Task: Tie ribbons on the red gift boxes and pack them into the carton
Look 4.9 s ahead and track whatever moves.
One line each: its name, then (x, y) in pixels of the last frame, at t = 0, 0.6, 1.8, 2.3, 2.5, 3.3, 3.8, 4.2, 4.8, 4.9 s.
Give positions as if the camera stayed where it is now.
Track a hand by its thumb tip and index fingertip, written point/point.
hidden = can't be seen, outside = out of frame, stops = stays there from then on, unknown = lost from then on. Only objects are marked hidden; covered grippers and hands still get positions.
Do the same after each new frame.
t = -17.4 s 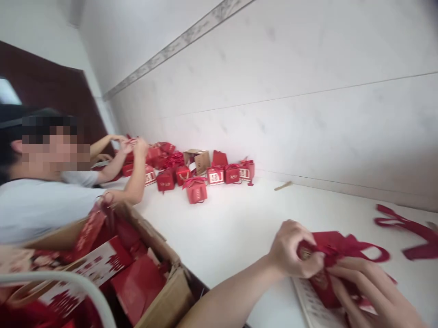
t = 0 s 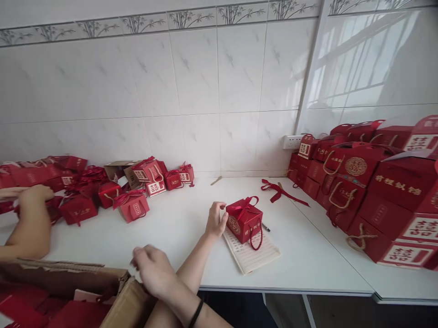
small red gift box with ribbon bow: (244, 221) (246, 223) (247, 217) (244, 219) (246, 219) (247, 224) (245, 218) (242, 207) (238, 202) (238, 202)
large cardboard carton of red gift boxes: (72, 299) outside hidden hidden hidden hidden hidden hidden hidden hidden
left hand: (226, 212)/(226, 206) (228, 215)/(228, 209) (226, 210)/(229, 206) (229, 211)/(229, 207) (229, 212)/(230, 207) (221, 208)/(222, 217) (229, 212)/(223, 224) (229, 209)/(226, 206) (230, 207)/(226, 201) (230, 206)/(226, 198)
right hand: (133, 254)/(129, 269) (127, 266)/(130, 277) (208, 219)/(206, 224) (263, 192)/(267, 197) (259, 194)/(262, 198) (258, 195)/(265, 201) (256, 191)/(260, 206) (248, 197)/(247, 199) (249, 193)/(248, 200) (246, 196)/(248, 202)

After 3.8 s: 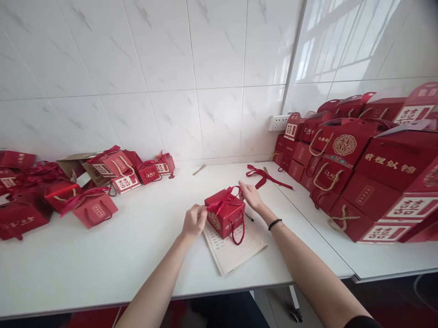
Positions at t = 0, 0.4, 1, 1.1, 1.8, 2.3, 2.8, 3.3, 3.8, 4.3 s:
small red gift box with ribbon bow: (225, 213) (221, 202) (217, 197) (216, 196) (217, 196) (216, 197) (216, 197) (214, 202) (214, 201) (214, 198)
left hand: (207, 209)/(201, 222) (205, 207)/(205, 201) (209, 202)/(205, 195) (209, 201)/(206, 192) (205, 204)/(200, 210) (209, 204)/(205, 205) (205, 199)/(206, 199) (205, 205)/(204, 206) (204, 199)/(203, 204) (204, 198)/(199, 202)
right hand: (238, 182)/(242, 198) (229, 189)/(229, 192) (229, 185)/(230, 192) (226, 188)/(229, 195) (230, 183)/(233, 192) (220, 198)/(222, 198) (225, 190)/(229, 195) stops

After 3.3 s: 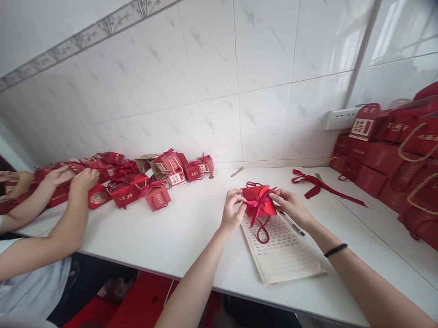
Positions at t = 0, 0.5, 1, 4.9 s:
small red gift box with ribbon bow: (259, 201) (259, 201) (258, 198) (255, 193)

